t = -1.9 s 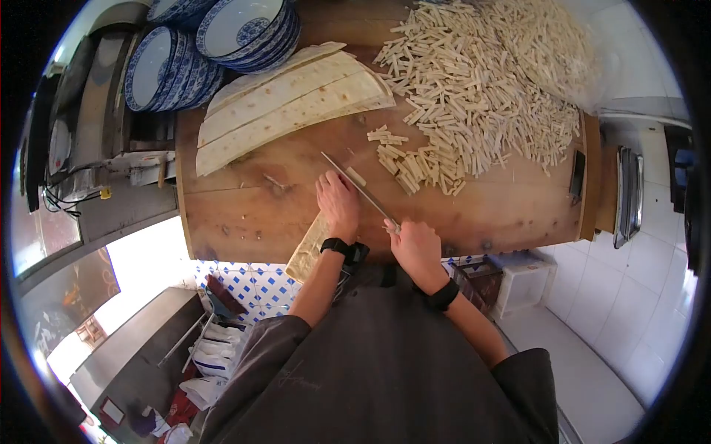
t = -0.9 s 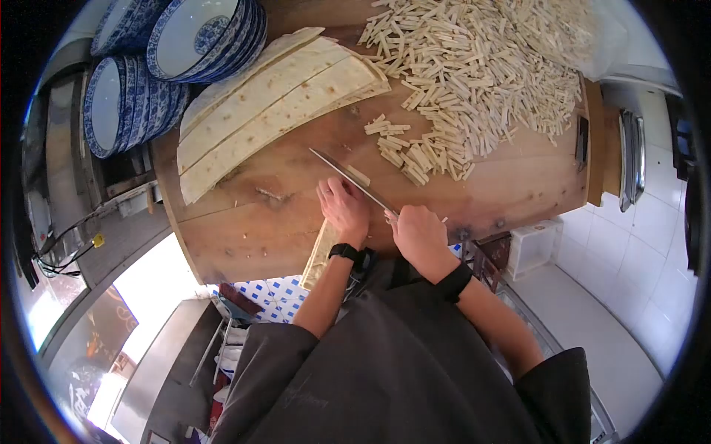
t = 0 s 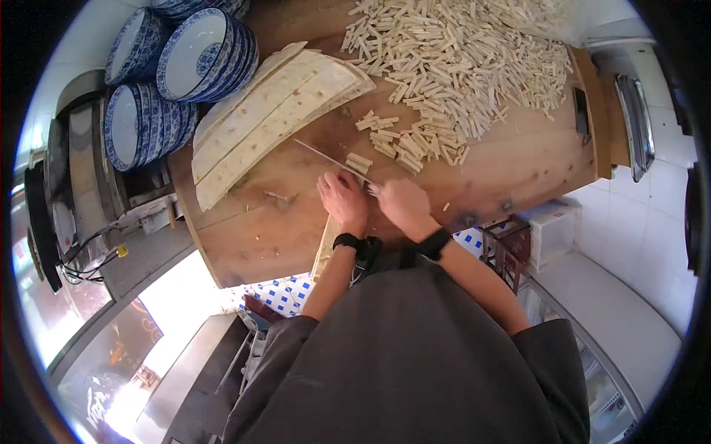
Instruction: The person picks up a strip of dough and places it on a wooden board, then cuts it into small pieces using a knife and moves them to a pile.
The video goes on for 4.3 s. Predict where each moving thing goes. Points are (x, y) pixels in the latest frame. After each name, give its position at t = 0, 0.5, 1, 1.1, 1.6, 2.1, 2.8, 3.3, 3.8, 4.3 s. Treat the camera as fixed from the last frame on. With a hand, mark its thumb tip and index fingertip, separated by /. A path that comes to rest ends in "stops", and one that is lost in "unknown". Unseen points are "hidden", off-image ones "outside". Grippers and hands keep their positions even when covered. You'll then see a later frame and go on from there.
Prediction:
kitchen knife: (339, 164) (378, 188) (371, 195) (371, 196) (370, 195) (362, 190) (336, 170) (340, 169) (373, 194) (370, 201)
right hand: (374, 190)/(390, 195) (409, 220)/(427, 227) (408, 229)/(423, 231) (407, 229)/(423, 232) (412, 227)/(421, 230) (405, 223)/(414, 227) (373, 198)/(385, 200) (381, 196)/(391, 201) (416, 229)/(426, 229) (408, 232)/(424, 233)

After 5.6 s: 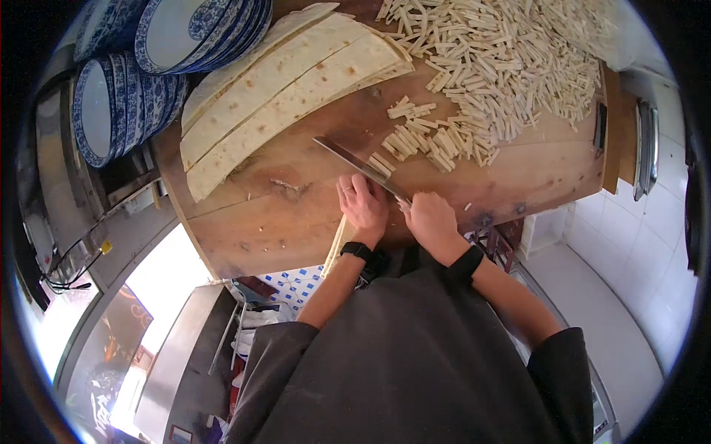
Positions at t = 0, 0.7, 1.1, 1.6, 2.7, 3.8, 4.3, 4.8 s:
kitchen knife: (360, 166) (394, 178) (420, 190) (401, 209) (371, 178) (386, 206) (388, 204) (358, 178)
right hand: (400, 204)/(418, 209) (423, 204)/(437, 207) (453, 226)/(462, 228) (435, 245)/(446, 245) (415, 218)/(425, 222) (431, 242)/(437, 242) (432, 242)/(434, 244) (403, 216)/(410, 221)

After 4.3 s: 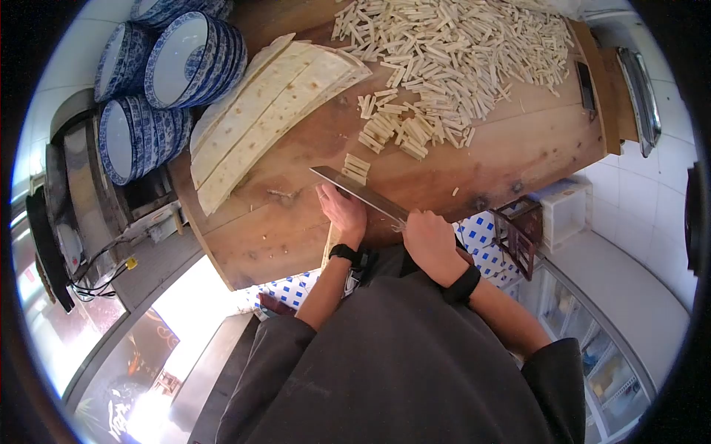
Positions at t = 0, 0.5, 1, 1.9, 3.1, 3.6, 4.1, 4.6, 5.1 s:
kitchen knife: (362, 193) (335, 176) (306, 163) (364, 199) (332, 173) (336, 173) (361, 199) (360, 201) (341, 186)
left hand: (349, 185)/(335, 184) (347, 187)/(338, 185) (347, 187)/(336, 188) (349, 185)/(336, 187) (347, 194)/(342, 192) (344, 192)/(340, 194) stops
right hand: (411, 224)/(416, 227) (379, 203)/(388, 208) (343, 187)/(359, 187) (406, 232)/(419, 232) (364, 198)/(384, 203) (381, 202)/(394, 204) (405, 232)/(417, 231) (406, 234)/(414, 235) (379, 219)/(392, 223)

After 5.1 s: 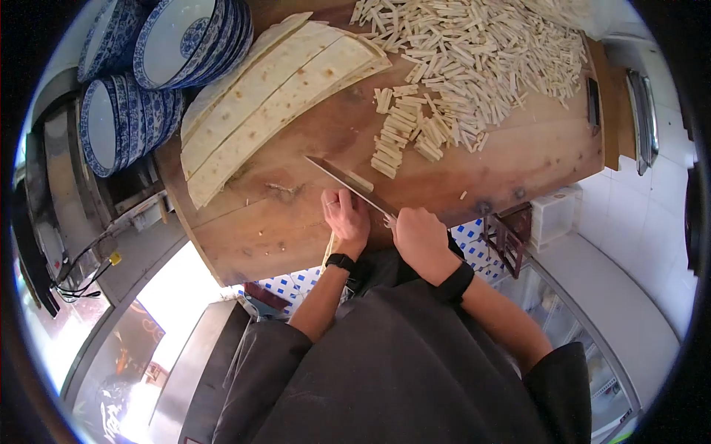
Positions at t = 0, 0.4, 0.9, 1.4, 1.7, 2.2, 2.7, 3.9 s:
kitchen knife: (353, 185) (333, 171) (353, 176) (368, 205) (368, 202) (348, 186) (324, 173) (367, 205)
left hand: (355, 196)/(350, 196) (357, 195)/(353, 194) (355, 188)/(348, 193) (355, 194)/(345, 191) (354, 194)/(344, 192) (352, 194)/(345, 193) (356, 194)/(344, 196) (353, 191)/(337, 185)
right hand: (392, 224)/(404, 228) (375, 203)/(387, 205) (397, 214)/(408, 217) (405, 238)/(421, 240) (403, 233)/(419, 241) (389, 221)/(402, 225) (364, 202)/(375, 203) (405, 237)/(421, 242)

